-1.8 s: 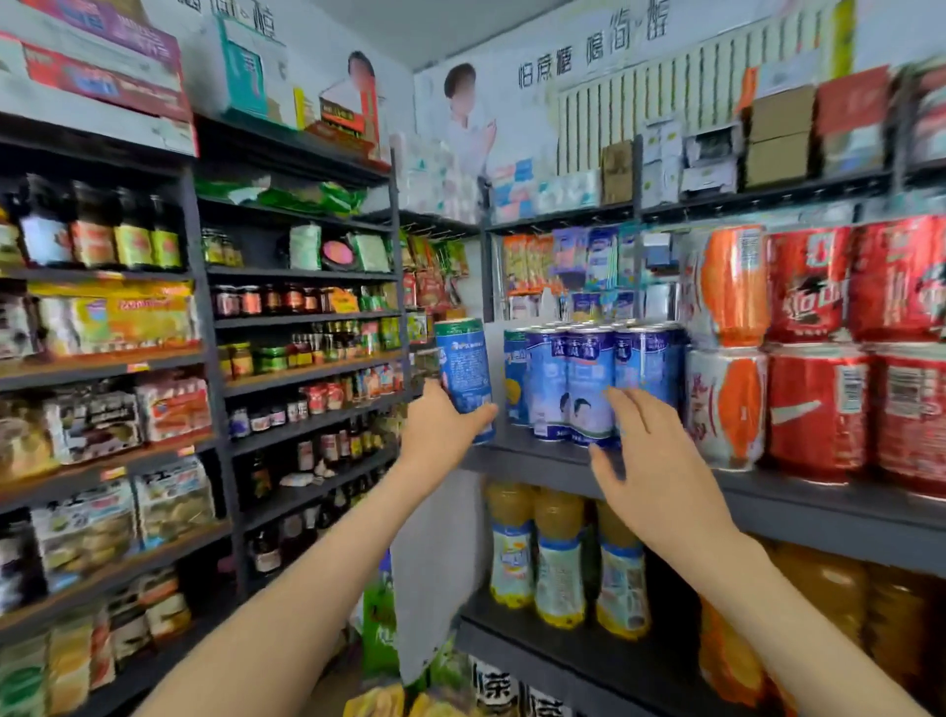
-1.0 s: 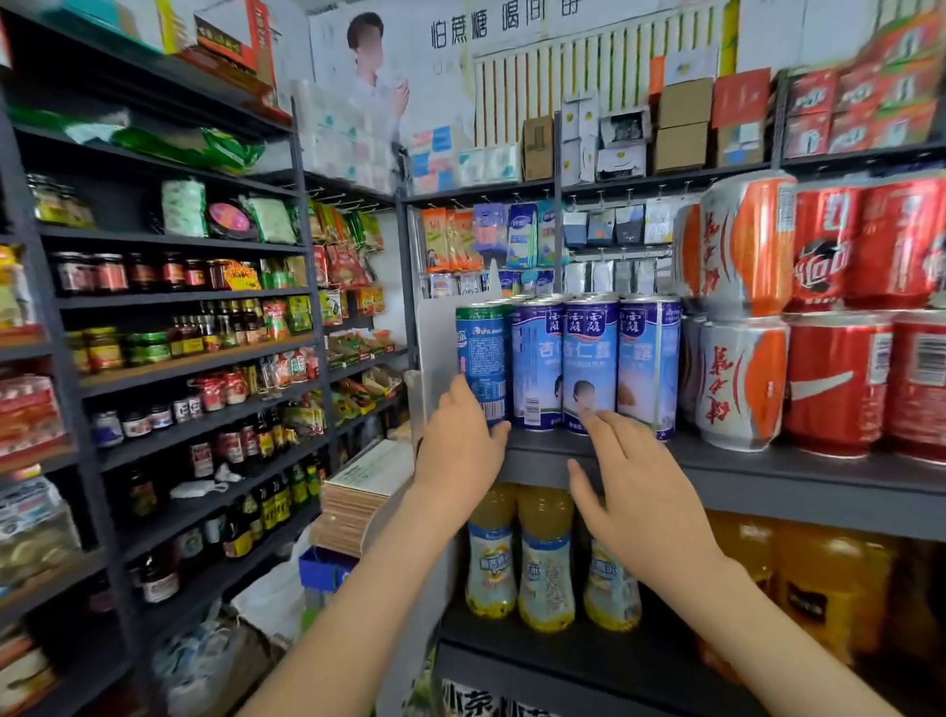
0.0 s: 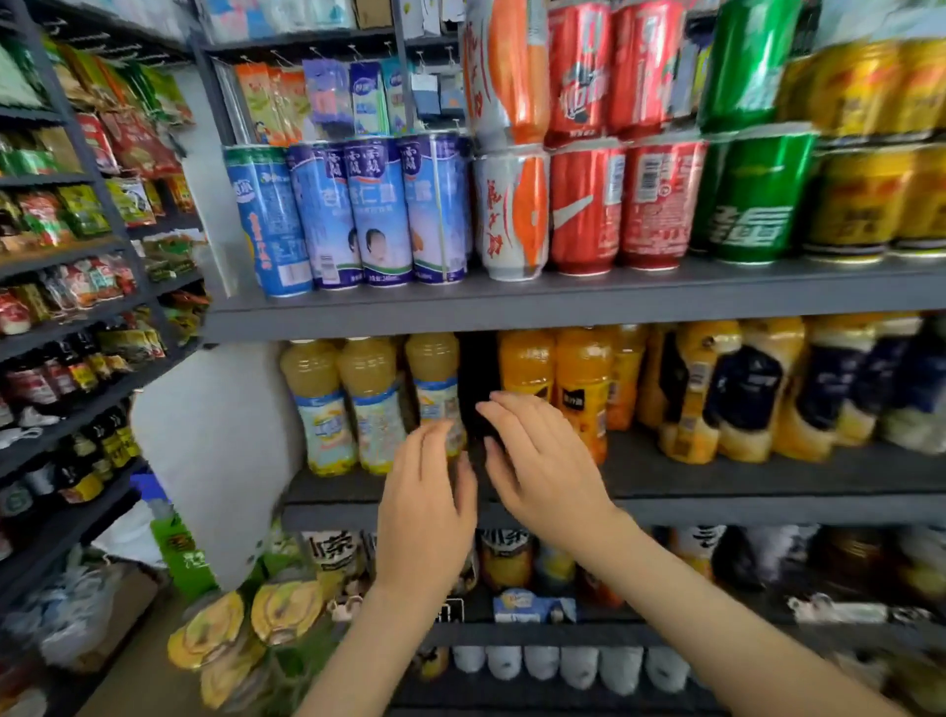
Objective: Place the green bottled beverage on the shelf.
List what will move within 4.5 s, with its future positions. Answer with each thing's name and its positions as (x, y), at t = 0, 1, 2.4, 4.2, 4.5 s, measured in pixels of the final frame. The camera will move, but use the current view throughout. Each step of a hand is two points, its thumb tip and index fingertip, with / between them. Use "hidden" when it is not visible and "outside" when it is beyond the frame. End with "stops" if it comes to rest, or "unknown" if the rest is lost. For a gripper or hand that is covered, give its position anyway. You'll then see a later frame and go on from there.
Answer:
left hand: (465, 448)/(451, 420) outside outside outside unknown
right hand: (492, 435)/(485, 405) outside outside outside unknown

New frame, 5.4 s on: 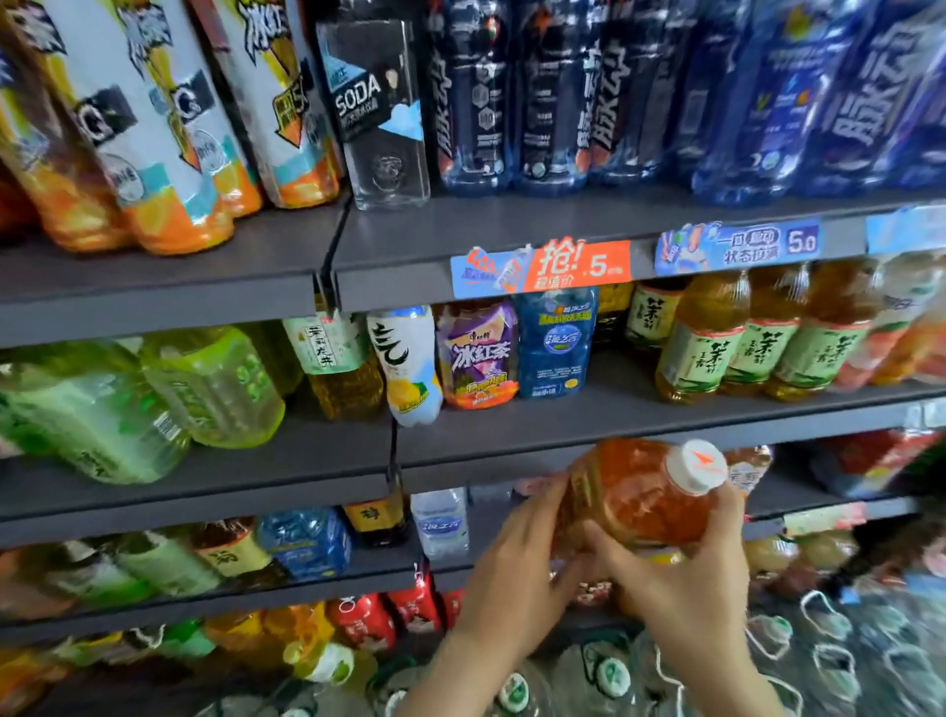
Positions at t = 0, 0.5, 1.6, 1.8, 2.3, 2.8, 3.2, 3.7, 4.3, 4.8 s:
amber tea bottle with white cap and gold label: hidden hidden (490, 581) (482, 605) (440, 617) (439, 602) (412, 610) (366, 528) (368, 521) (370, 515)
dark tea bottle with yellow cap and label: (375, 517) (375, 517) (375, 517) (375, 517) (383, 501) (383, 505) (351, 575) (248, 626) (322, 613) (570, 525)

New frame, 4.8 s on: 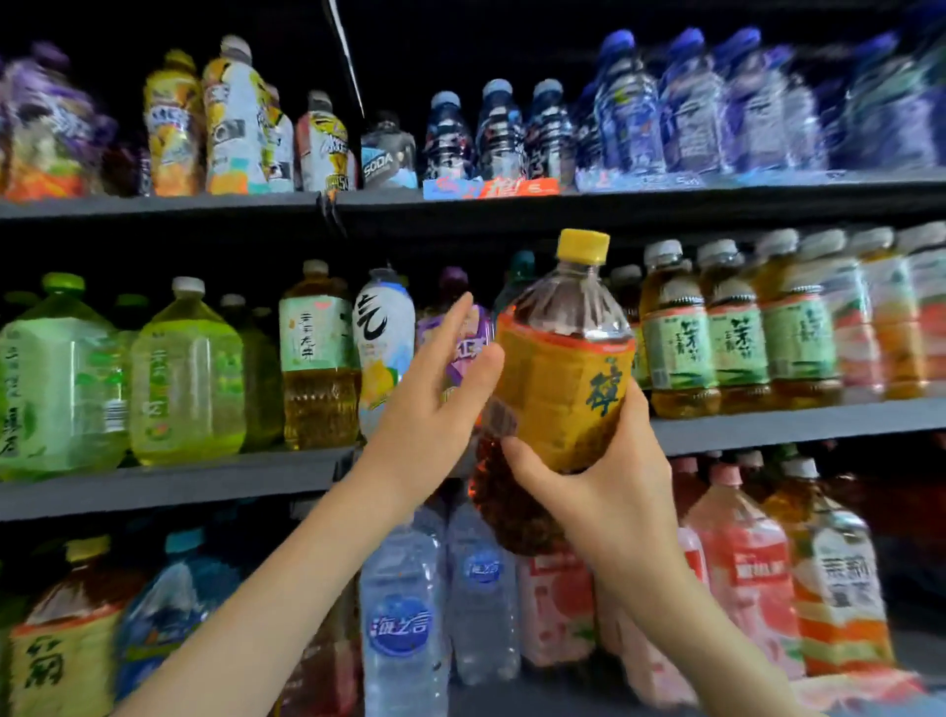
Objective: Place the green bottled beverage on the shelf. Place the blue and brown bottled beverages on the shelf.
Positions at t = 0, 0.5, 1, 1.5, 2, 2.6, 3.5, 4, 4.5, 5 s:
dark tea bottle with yellow cap and label: (554, 396) (636, 326) (606, 341) stops
blue drink bottle with light blue cap: (516, 288) (516, 288) (516, 288) (516, 288) (499, 224) (517, 191) (255, 384) (186, 546) outside outside
left hand: (510, 351)/(480, 294) (559, 381)/(537, 312) (547, 386)/(528, 334) (487, 380)/(466, 315) (483, 398)/(454, 305) (517, 367)/(500, 322) (215, 539)/(256, 440) (134, 695)/(142, 572) (76, 666)/(42, 581) (98, 663)/(54, 581)
right hand: (502, 446)/(571, 373) (600, 338)/(675, 289) (585, 373)/(631, 328) (499, 374)/(567, 321) (499, 325)/(562, 286) (500, 314)/(568, 278) (155, 461)/(349, 382) (190, 607)/(338, 529) outside/(184, 666) outside/(99, 658)

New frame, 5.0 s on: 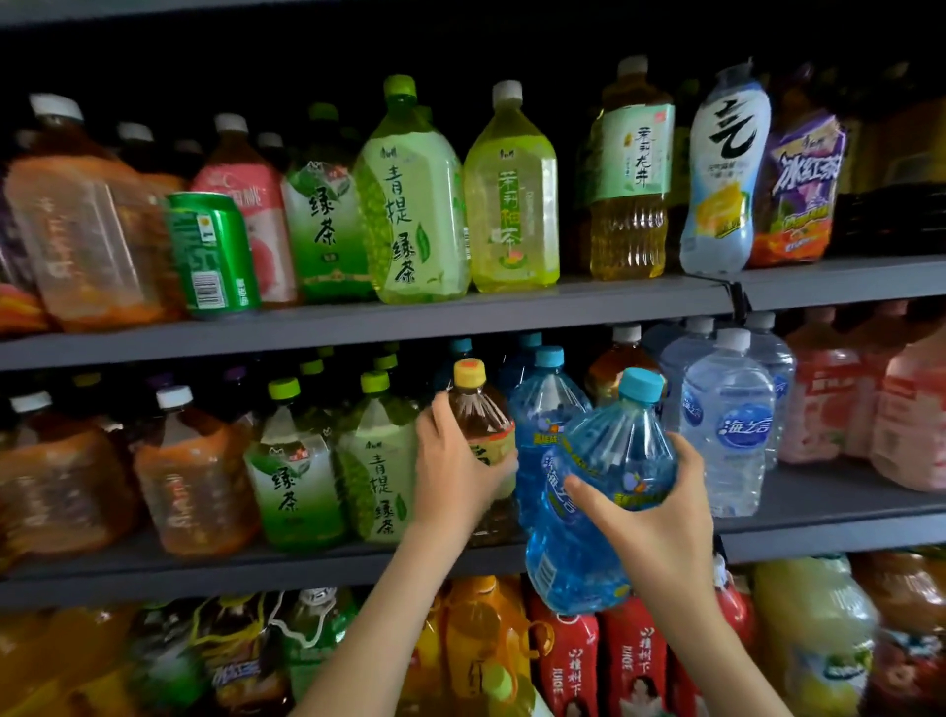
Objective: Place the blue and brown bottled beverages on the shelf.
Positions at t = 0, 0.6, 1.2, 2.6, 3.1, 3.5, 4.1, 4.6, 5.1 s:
blue drink bottle with light blue cap: (599, 495) (481, 455) (467, 451) stops
chrysanthemum tea bottle with yellow cap: (480, 451) (324, 467) (379, 427) outside outside (858, 176) (876, 163) stops
iced tea bottle with purple cap and label: (798, 177) (798, 177) (798, 177) (798, 177) (798, 177) (798, 177) (773, 170) (819, 147) outside
left hand: (516, 448)/(450, 389) (360, 447)/(267, 378) (423, 410)/(340, 329) outside (930, 143)/(935, 67) (759, 219)/(749, 123) (744, 196)/(712, 133) (760, 220)/(740, 128) (930, 210)/(872, 109)
right hand: (565, 486)/(636, 438) (432, 456)/(520, 391) (458, 418)/(481, 368) outside (940, 203)/outside (877, 209)/(918, 180) (734, 195)/(844, 101) (770, 182)/(870, 99) (924, 93)/outside

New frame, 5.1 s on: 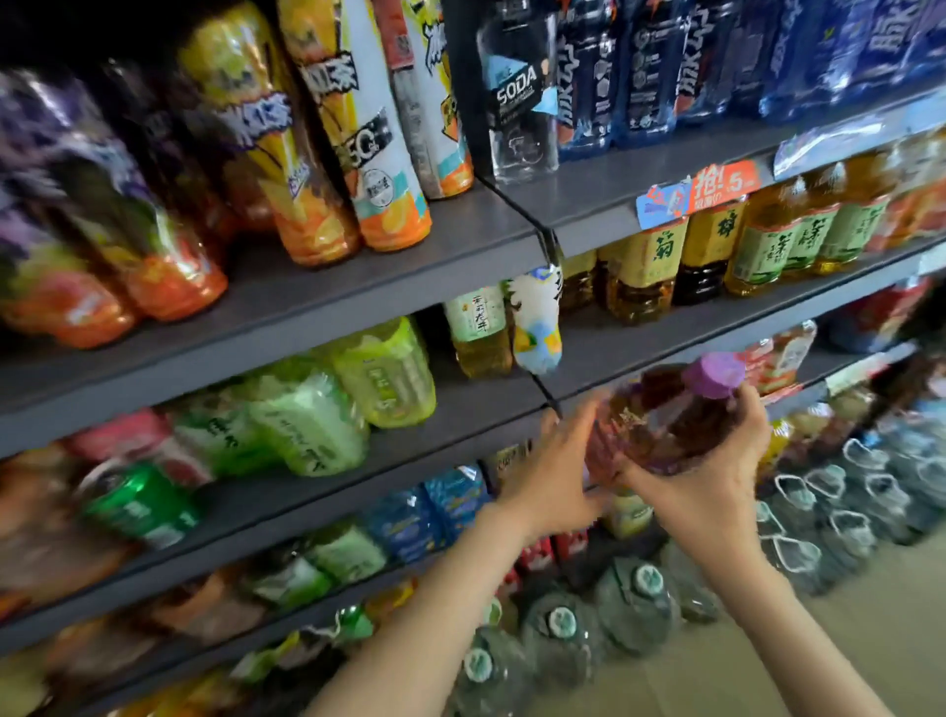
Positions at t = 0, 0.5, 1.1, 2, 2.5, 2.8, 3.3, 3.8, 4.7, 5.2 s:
iced tea bottle with purple cap and label: (662, 421) (382, 633) outside outside outside (114, 661) (131, 638) (135, 629) stops
left hand: (623, 483)/(607, 386) outside/(337, 633) outside outside outside (115, 706)/(51, 683) (124, 667)/(104, 639) (79, 686)/(41, 667) outside outside
right hand: (612, 456)/(714, 377) outside/(404, 554) outside outside outside/(97, 679) outside/(128, 638) (123, 662)/(142, 619) (131, 661)/(137, 628) outside outside

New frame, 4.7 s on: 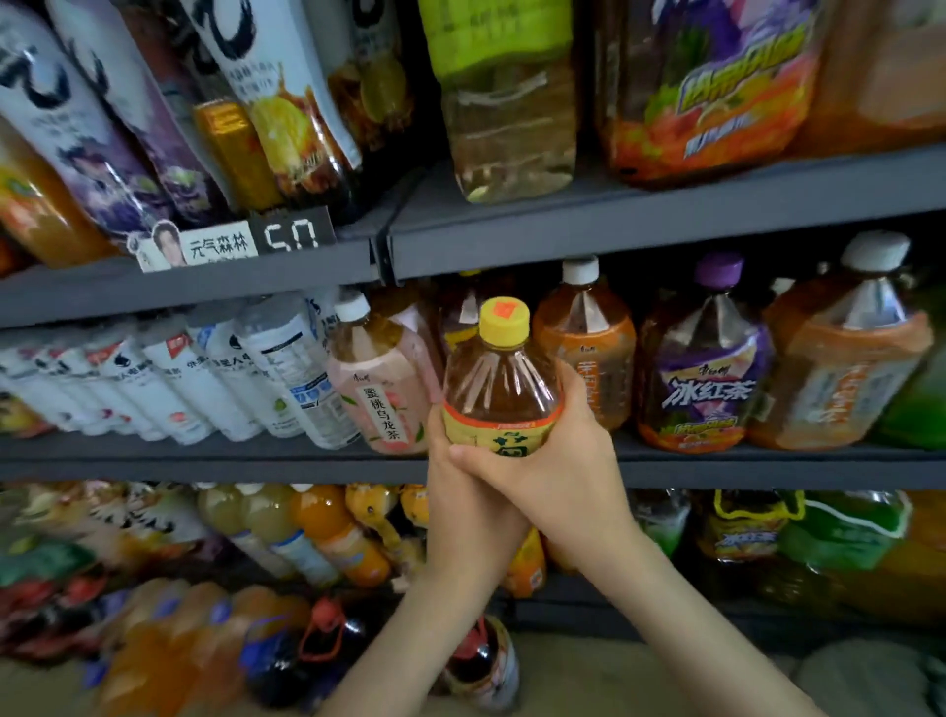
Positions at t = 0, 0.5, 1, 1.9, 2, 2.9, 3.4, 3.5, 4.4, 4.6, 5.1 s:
chrysanthemum tea bottle with yellow cap: (503, 407) outside hidden hidden hidden hidden hidden hidden hidden hidden hidden
right hand: (446, 456)/(538, 347) (938, 356)/outside unknown

